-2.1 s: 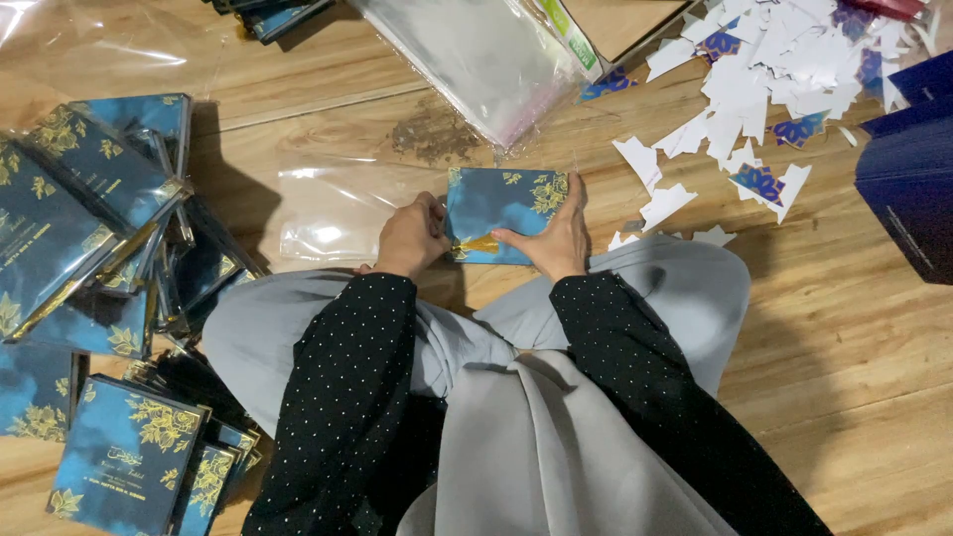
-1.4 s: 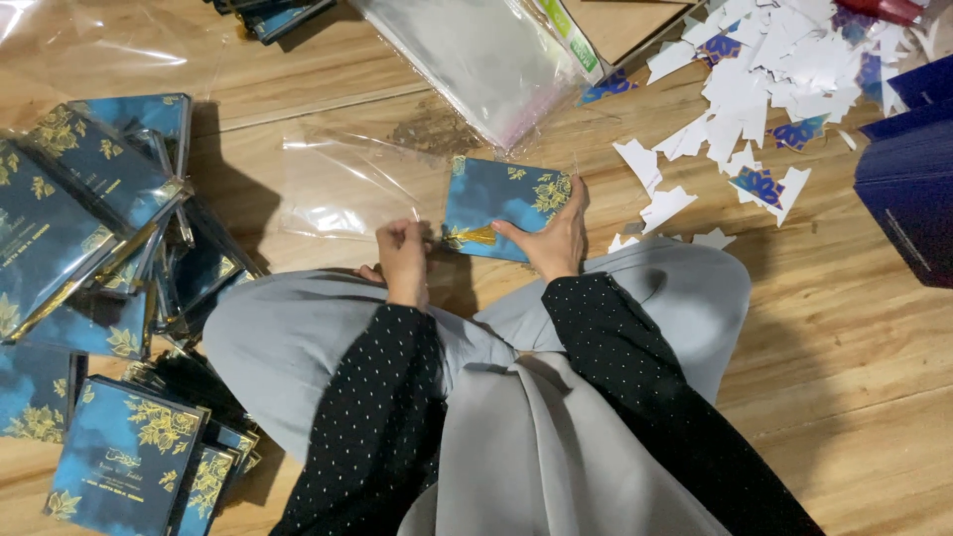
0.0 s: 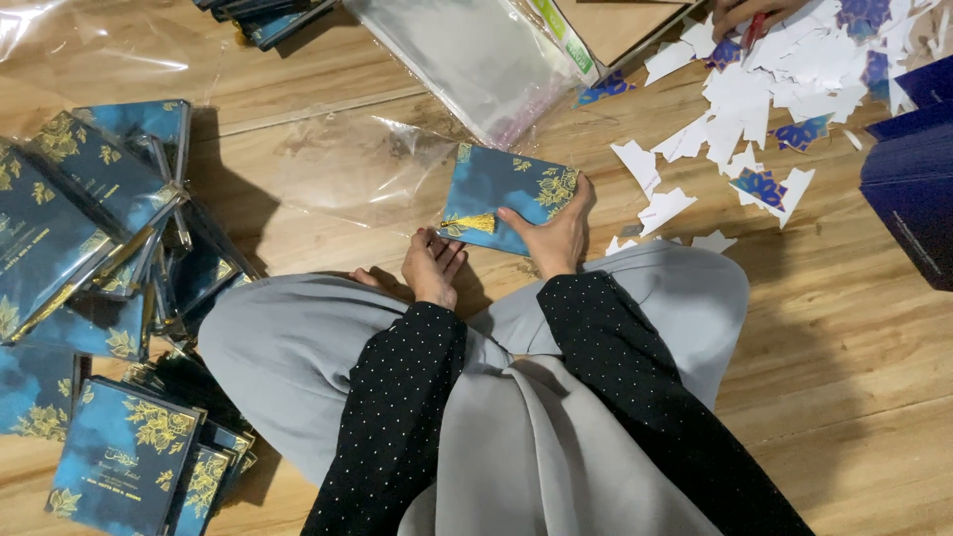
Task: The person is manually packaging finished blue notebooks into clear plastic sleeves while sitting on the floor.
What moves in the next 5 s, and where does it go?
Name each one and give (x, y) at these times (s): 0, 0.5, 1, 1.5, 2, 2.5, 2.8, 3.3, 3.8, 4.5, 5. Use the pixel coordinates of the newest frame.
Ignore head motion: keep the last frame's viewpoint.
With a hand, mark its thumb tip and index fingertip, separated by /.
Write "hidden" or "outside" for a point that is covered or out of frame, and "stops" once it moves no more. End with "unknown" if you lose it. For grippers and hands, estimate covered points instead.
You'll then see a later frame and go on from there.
clear plastic sleeve: (366, 170) (366, 172) (366, 176) (366, 183) (366, 194) (368, 194) (366, 194) (370, 191) (375, 194) (362, 212) (375, 190)
left hand: (422, 229)/(435, 231) (441, 234)/(445, 233) (449, 241)/(419, 227) (461, 245)/(424, 235) (442, 258)/(365, 252) (448, 215)/(435, 219) (442, 218)/(435, 220) (450, 245)/(462, 156) (445, 261)/(492, 155) (452, 269)/(476, 166) (471, 268)/(495, 166)
right hand: (502, 210)/(586, 176) (502, 209)/(585, 174) (501, 210)/(582, 175) (503, 209)/(582, 172) (506, 215)/(560, 165) (468, 245)/(481, 252) (487, 224)/(494, 202) (525, 215)/(571, 188) (532, 211)/(570, 175) (541, 200)/(570, 171) (542, 200)/(553, 182)

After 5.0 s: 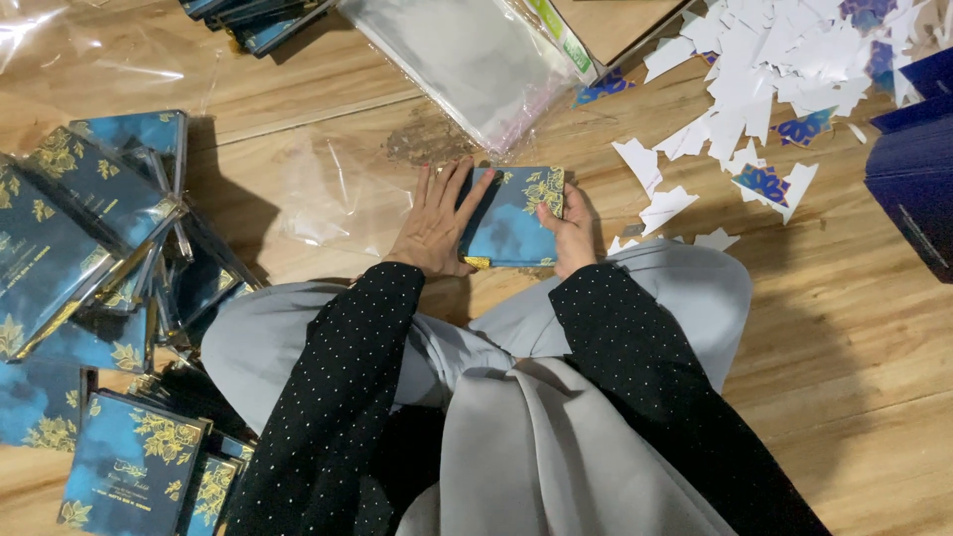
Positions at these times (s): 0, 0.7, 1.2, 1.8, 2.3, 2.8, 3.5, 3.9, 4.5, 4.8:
blue notebook with gold tassel: (512, 216) (504, 202) (492, 203) (518, 220) (526, 253) (523, 253) (520, 251) (516, 200) (507, 183) (510, 178)
clear plastic sleeve: (372, 197) (376, 156) (388, 132) (498, 103) (501, 152) (494, 164) (504, 213) (524, 247) (513, 228) (511, 213)
left hand: (471, 272)/(493, 170) (426, 216)/(428, 216) (443, 215)/(443, 218) (471, 202)/(471, 188) (488, 250)/(483, 247) (496, 273)/(487, 270) (435, 228)/(456, 264) (473, 242)/(471, 231) (449, 218)/(458, 194) (445, 212)/(451, 189)
right hand: (541, 201)/(551, 183) (551, 204)/(560, 196) (533, 211)/(547, 197) (557, 180)/(563, 171) (555, 240)/(576, 244) (557, 269)/(576, 265) (543, 226)/(526, 215) (558, 207)/(560, 187) (574, 193)/(558, 192) (582, 180)/(572, 162)

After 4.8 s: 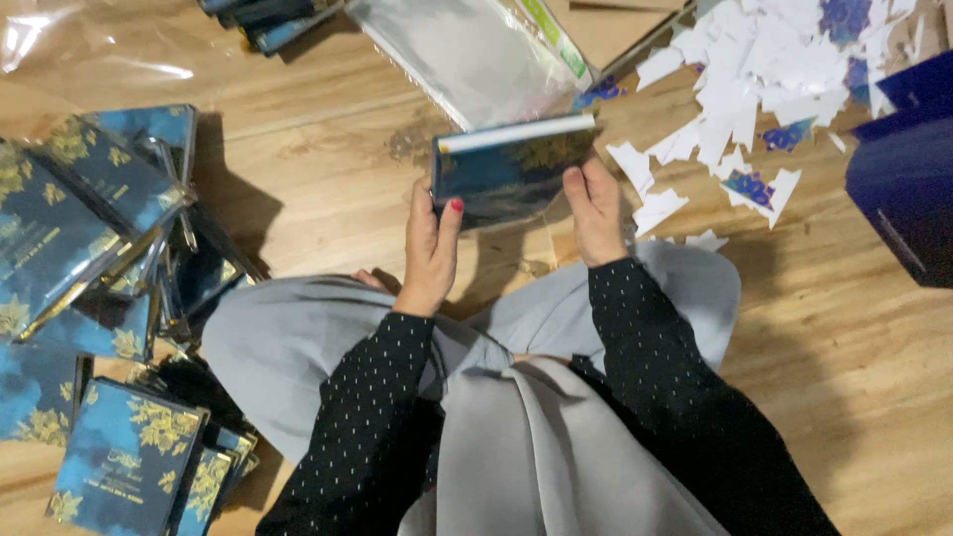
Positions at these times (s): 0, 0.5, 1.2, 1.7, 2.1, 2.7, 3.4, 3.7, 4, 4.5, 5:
blue notebook with gold tassel: (512, 171) (517, 198) (514, 189) (499, 197) (504, 193) (493, 205) (517, 249) (517, 251) (517, 252) (476, 171) (494, 173)
clear plastic sleeve: (512, 205) (465, 231) (409, 140) (410, 122) (450, 147) (442, 127) (509, 171) (508, 195) (503, 197) (456, 150) (455, 152)
left hand: (451, 198)/(457, 177) (483, 199)/(470, 146) (449, 186)/(431, 169) (463, 192)/(442, 181) (471, 192)/(433, 154) (462, 191)/(448, 184) (494, 235)/(486, 228) (494, 251)/(487, 242) (501, 264)/(495, 260) (454, 185)/(454, 187) (478, 214)/(468, 207)
right hand: (580, 177)/(570, 161) (559, 191)/(556, 170) (545, 230)/(557, 217) (534, 243)/(544, 227) (536, 243)/(550, 221) (507, 262)/(521, 240) (556, 243)/(560, 233) (558, 258)/(563, 249) (555, 249)/(564, 245) (529, 235)/(526, 236) (537, 226)/(533, 215)

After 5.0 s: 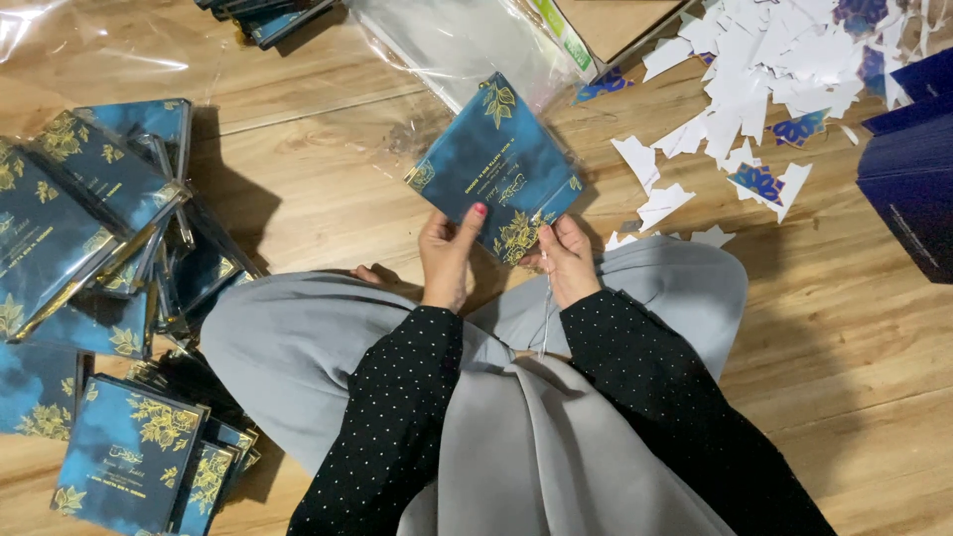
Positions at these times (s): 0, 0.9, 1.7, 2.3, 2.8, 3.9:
blue notebook with gold tassel: (494, 168) (506, 186) (512, 206) (528, 193) (522, 221) (505, 218)
clear plastic sleeve: (454, 146) (443, 162) (510, 210) (527, 199) (522, 217) (507, 212)
left hand: (478, 210)/(468, 203) (409, 159)/(273, 131) (544, 201)/(548, 171) (482, 155)/(475, 123) (471, 176)/(469, 175) (474, 204)/(466, 185)
right hand: (538, 223)/(534, 211) (558, 228)/(560, 206) (576, 210)/(574, 193) (600, 181)/(596, 159) (597, 186)/(594, 185) (549, 206)/(556, 191)

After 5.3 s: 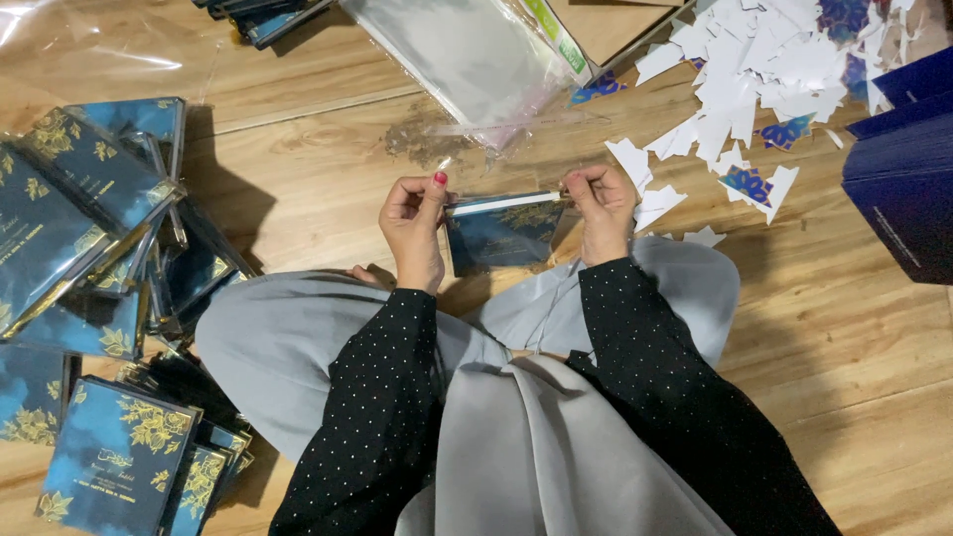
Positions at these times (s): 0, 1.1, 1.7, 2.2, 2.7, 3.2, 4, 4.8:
blue notebook with gold tassel: (503, 232) (493, 190) (472, 13) (471, 119) stops
clear plastic sleeve: (503, 205) (491, 152) (471, 10) (479, 149) stops
left hand: (437, 175)/(438, 186) (425, 147)/(417, 161) (395, 12)/(388, 19) (412, 220)/(418, 206) (439, 223)/(413, 221) (436, 228)/(413, 223) stops
right hand: (569, 169)/(572, 174) (567, 141)/(571, 148) (559, 7)/(564, 14) (549, 193)/(541, 198) (447, 246)/(452, 241) (447, 254)/(447, 243) (448, 254)/(450, 256) (467, 263)/(472, 262)

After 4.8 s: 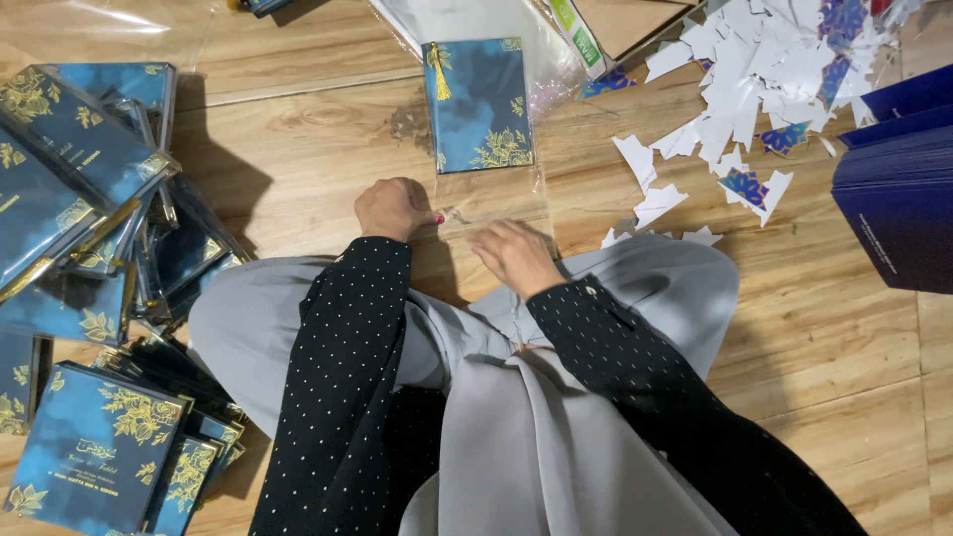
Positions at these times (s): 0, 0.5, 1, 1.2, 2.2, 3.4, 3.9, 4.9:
blue notebook with gold tassel: (478, 106) (478, 106) (478, 106) (478, 106) (476, 103) (533, 243) (532, 245) (546, 257)
clear plastic sleeve: (484, 140) (485, 136) (486, 133) (485, 135) (480, 131) (535, 219) (535, 216) (549, 224)
left hand: (439, 217)/(417, 209) (435, 215)/(415, 203) (445, 218)/(417, 202) (440, 189)/(426, 191) (427, 208)/(415, 142) (488, 200)/(480, 189) (481, 197)/(477, 196) (499, 212)/(502, 228)
right hand: (474, 252)/(478, 251) (452, 244)/(459, 239) (929, 194)/(925, 160) (636, 180)/(619, 166) (538, 159)/(543, 132) (592, 178)/(590, 171) (602, 173)/(599, 181) (600, 206)/(599, 221)

